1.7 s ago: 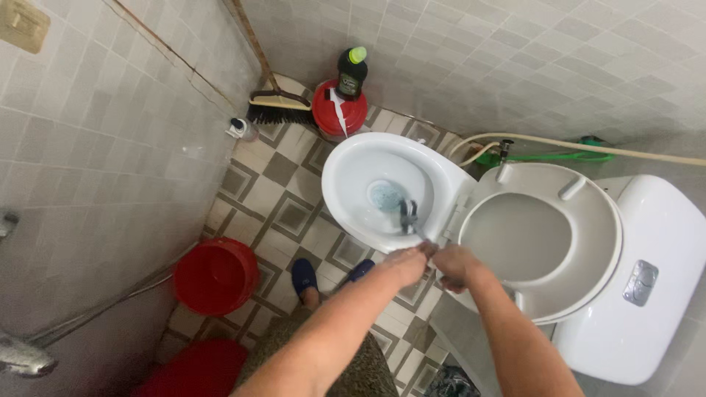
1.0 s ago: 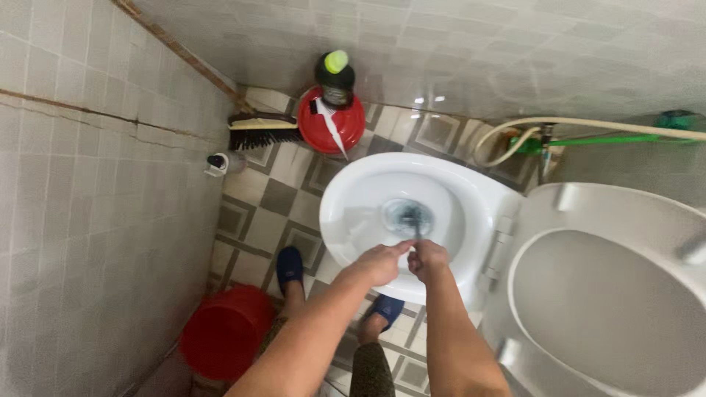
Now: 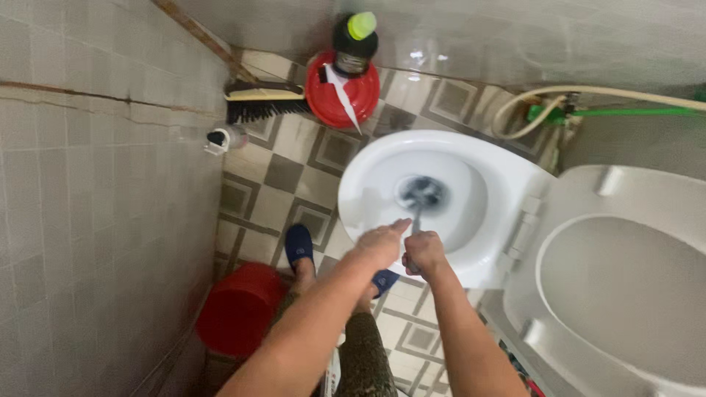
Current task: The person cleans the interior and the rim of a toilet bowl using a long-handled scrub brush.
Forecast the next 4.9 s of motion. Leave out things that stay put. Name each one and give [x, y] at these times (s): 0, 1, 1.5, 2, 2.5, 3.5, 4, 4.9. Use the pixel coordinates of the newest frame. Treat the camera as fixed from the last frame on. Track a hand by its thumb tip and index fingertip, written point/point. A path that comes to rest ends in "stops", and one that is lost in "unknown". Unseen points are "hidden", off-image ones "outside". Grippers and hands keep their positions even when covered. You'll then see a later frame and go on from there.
gray long-handled toilet brush: [417, 218] [441, 257] [471, 255] [418, 231] [434, 213] [409, 220] [415, 219] [504, 243]
left hand: [394, 245]/[409, 223] [427, 284]/[461, 274] [473, 292]/[493, 260] [415, 269]/[429, 245] [401, 248]/[417, 219] [382, 238]/[413, 230] [392, 250]/[409, 222] [474, 290]/[489, 253]
right hand: [411, 256]/[412, 255] [465, 320]/[460, 283] [523, 325]/[503, 286] [418, 261]/[411, 266] [436, 215]/[437, 223] [399, 249]/[396, 250] [408, 247]/[406, 248] [538, 323]/[522, 262]

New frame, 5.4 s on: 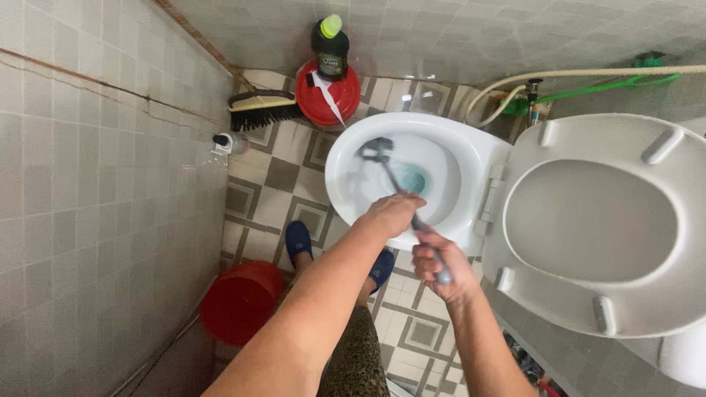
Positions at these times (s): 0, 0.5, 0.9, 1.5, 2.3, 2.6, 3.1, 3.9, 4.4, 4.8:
gray long-handled toilet brush: [397, 187] [420, 179] [420, 188] [444, 154] [436, 124] [452, 134] [396, 144] [410, 127] [329, 138] [381, 166]
left hand: [403, 213]/[426, 199] [430, 209]/[443, 210] [436, 220]/[442, 222] [428, 168]/[433, 152] [449, 137]/[440, 136] [449, 149]/[445, 136] [415, 157]/[406, 161] [429, 141]/[418, 141] [401, 160]/[399, 161] [381, 163]/[389, 170]
right hand: [421, 234]/[413, 229] [453, 232]/[441, 224] [515, 248]/[490, 256] [541, 102]/[518, 126] [428, 52]/[436, 66] [521, 71]/[516, 87] [353, 109]/[354, 106] [435, 29]/[432, 51] [310, 140]/[311, 136] [305, 206]/[313, 203]

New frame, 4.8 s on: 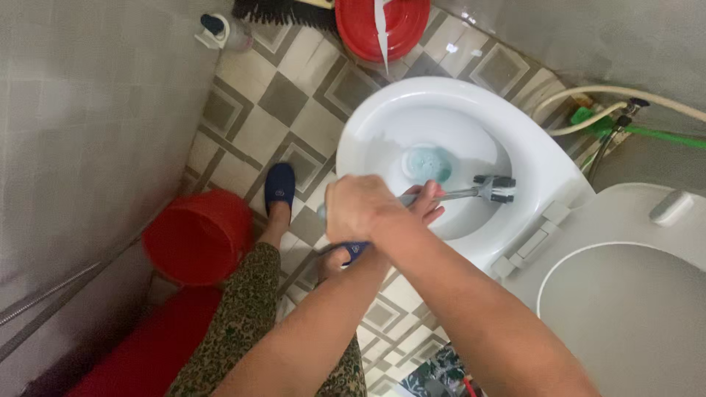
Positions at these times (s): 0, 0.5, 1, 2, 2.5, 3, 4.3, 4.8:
gray long-handled toilet brush: [441, 196] [487, 171] [487, 173] [501, 214] [503, 244] [462, 254] [447, 272] [470, 326]
left hand: [434, 184]/[437, 191] [503, 190]/[482, 187] [500, 191]/[484, 182] [502, 229]/[495, 207] [469, 234]/[488, 220] [444, 230]/[450, 237] [431, 248]/[437, 244] [459, 298]/[460, 297]
right hand: [337, 223]/[346, 218] [488, 114]/[491, 121] [489, 127]/[492, 113] [619, 204]/[589, 218] [554, 259]/[566, 277] [473, 302]/[468, 314] [455, 321]/[455, 316] [480, 384]/[471, 375]

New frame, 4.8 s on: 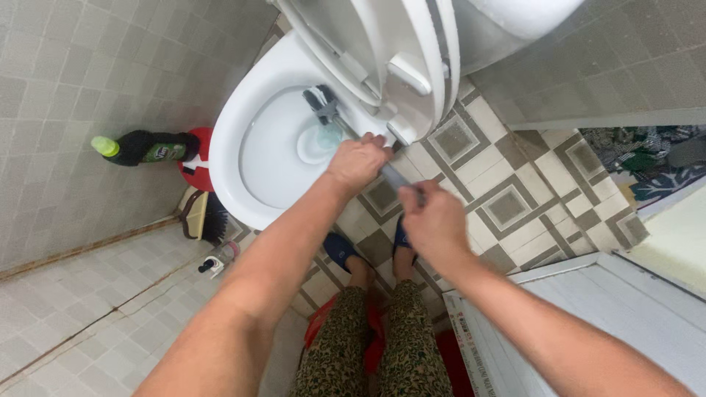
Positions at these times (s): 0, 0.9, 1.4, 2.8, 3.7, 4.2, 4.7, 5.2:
gray long-handled toilet brush: [381, 165] [366, 156] [276, 125] [236, 170] [176, 162] outside outside [286, 24]
left hand: [373, 162]/[379, 158] [375, 154]/[377, 149] [295, 136]/[286, 115] [262, 165]/[258, 159] [235, 174]/[230, 146] outside outside [309, 59]/outside
right hand: [402, 185]/[412, 186] [385, 177]/[396, 165] [260, 56]/[271, 71] [192, 185]/[188, 171] [115, 253]/[134, 106] outside outside outside

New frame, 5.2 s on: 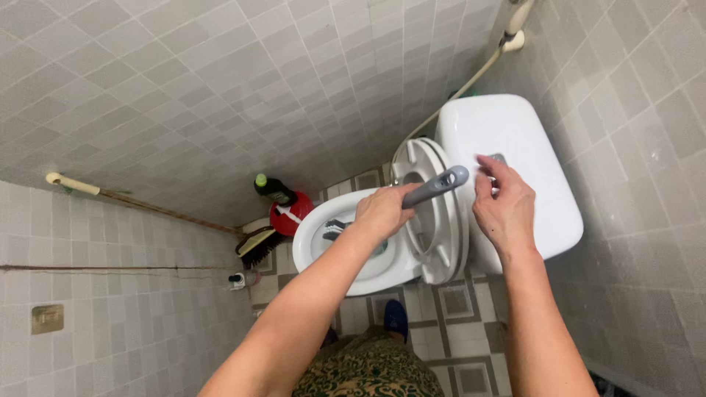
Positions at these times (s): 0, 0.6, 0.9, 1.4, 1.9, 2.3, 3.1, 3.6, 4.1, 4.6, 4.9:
gray long-handled toilet brush: [408, 200] [365, 214] [355, 222] [359, 223] [358, 221] [355, 219] [354, 220] [350, 222] [350, 220] [353, 216] [363, 214]
left hand: [410, 213]/[422, 184] [382, 225]/[374, 213] [371, 231]/[365, 231] [372, 229]/[366, 228] [366, 223]/[363, 221] [368, 222]/[361, 216] [368, 223]/[361, 214] [362, 225]/[356, 218] [355, 226]/[356, 218] [357, 235]/[363, 219] [359, 237]/[364, 222]
right hand: [481, 175]/[478, 164] [360, 180]/[365, 205] [330, 199]/[347, 219] [334, 198]/[350, 215] [329, 195]/[346, 207] [328, 193]/[342, 204] [330, 196]/[344, 204] [327, 196]/[341, 205] [333, 203]/[353, 204] [360, 222]/[366, 221] [365, 225]/[369, 228]

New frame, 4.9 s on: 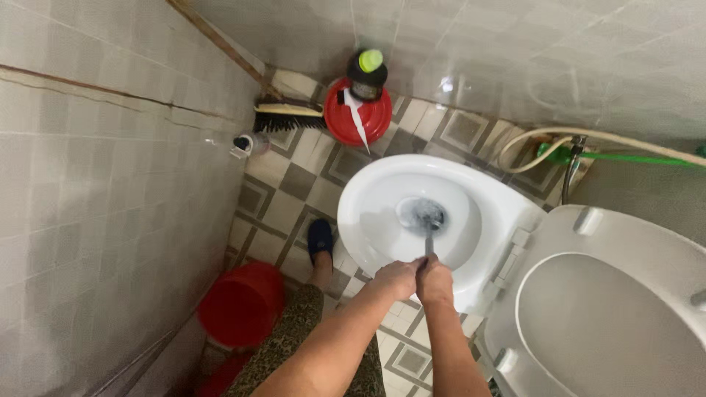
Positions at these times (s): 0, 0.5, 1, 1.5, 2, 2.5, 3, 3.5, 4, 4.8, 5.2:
gray long-handled toilet brush: [429, 243] [421, 250] [438, 252] [453, 241] [465, 308] [501, 338] [525, 322] [492, 321] [558, 388] outside outside
left hand: [408, 277]/[424, 257] [415, 283]/[426, 258] [412, 279]/[420, 262] [449, 281]/[470, 245] [485, 341]/[499, 324] [513, 389]/[536, 375] [496, 366]/[499, 357] [452, 374]/[485, 353] outside outside outside
right hand: [422, 259]/[422, 261] [416, 270]/[418, 274] [443, 293]/[451, 286] [492, 272]/[488, 272] [510, 351]/[510, 368] outside outside/[510, 376] outside/[478, 376] outside outside outside

